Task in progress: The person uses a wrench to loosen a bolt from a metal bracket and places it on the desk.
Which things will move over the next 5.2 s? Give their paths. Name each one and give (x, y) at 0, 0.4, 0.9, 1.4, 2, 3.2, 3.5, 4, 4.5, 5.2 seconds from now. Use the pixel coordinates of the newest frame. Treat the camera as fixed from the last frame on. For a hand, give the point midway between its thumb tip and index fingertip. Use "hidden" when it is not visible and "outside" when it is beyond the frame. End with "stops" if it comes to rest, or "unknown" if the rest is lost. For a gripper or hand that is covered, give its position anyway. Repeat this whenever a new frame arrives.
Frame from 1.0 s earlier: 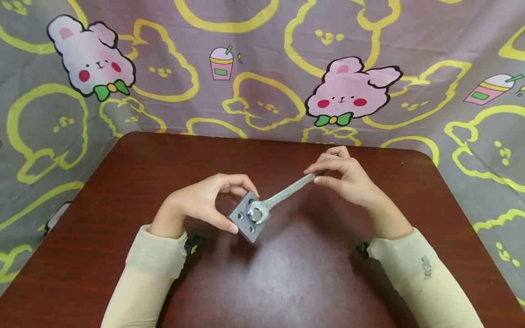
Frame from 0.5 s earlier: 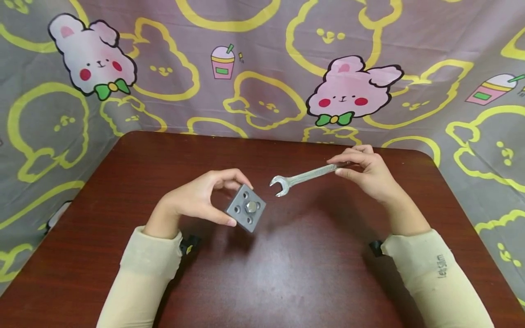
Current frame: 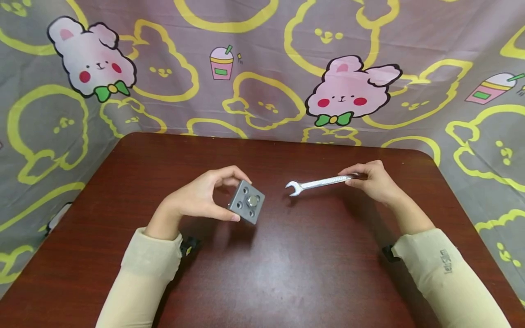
gray square bracket with holes: (247, 202) (249, 199) (248, 196) (252, 190) (263, 184) (268, 192) stops
silver hex bolt: (252, 200) (254, 198) (253, 195) (256, 189) (269, 184) (274, 193) stops
left hand: (244, 203) (247, 200) (246, 197) (250, 192) (263, 188) (271, 196) (273, 197) (272, 195) stops
right hand: (343, 178) (337, 180) (332, 184) (333, 179) (282, 184) (276, 196) (277, 197) (285, 191) (281, 195) (280, 194)

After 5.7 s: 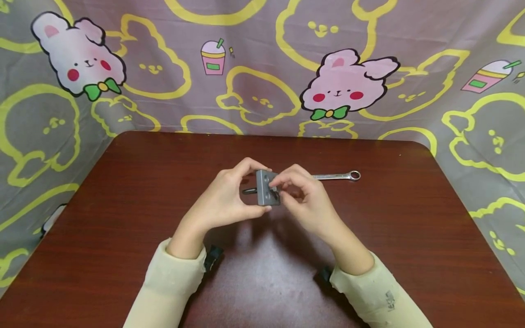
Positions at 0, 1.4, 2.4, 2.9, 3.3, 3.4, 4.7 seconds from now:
silver hex bolt: (273, 189) (272, 184) (275, 186) (275, 189) (276, 189) (276, 188) (280, 180)

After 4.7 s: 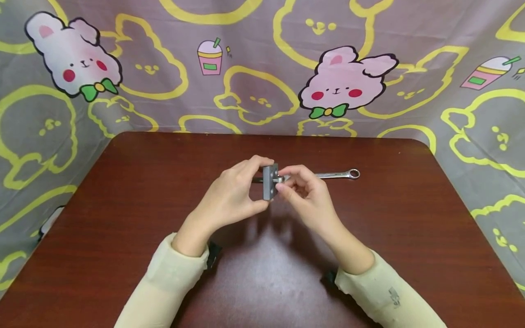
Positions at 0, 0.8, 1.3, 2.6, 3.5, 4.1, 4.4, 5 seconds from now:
gray square bracket with holes: (270, 181) (270, 181) (271, 184) (271, 181) (273, 185) (276, 187) (276, 193) (276, 195)
silver hex bolt: (278, 179) (278, 180) (278, 183) (280, 179) (279, 184) (282, 184) (282, 190) (283, 192)
left hand: (269, 183) (270, 183) (271, 186) (271, 181) (273, 185) (275, 189) (276, 195) (276, 197)
right hand: (278, 182) (281, 179) (280, 181) (283, 187) (282, 190) (285, 181) (286, 192) (284, 193)

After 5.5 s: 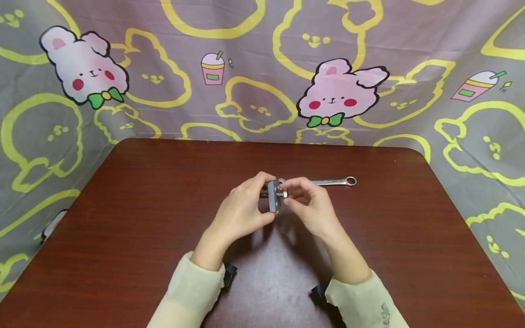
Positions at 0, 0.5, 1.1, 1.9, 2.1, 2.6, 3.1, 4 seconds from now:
gray square bracket with holes: (274, 196) (272, 195) (268, 189) (264, 184) stops
silver hex bolt: (281, 194) (279, 193) (276, 187) (273, 183) stops
left hand: (273, 198) (273, 196) (268, 188) (264, 184) stops
right hand: (283, 194) (281, 192) (280, 191) (278, 186) stops

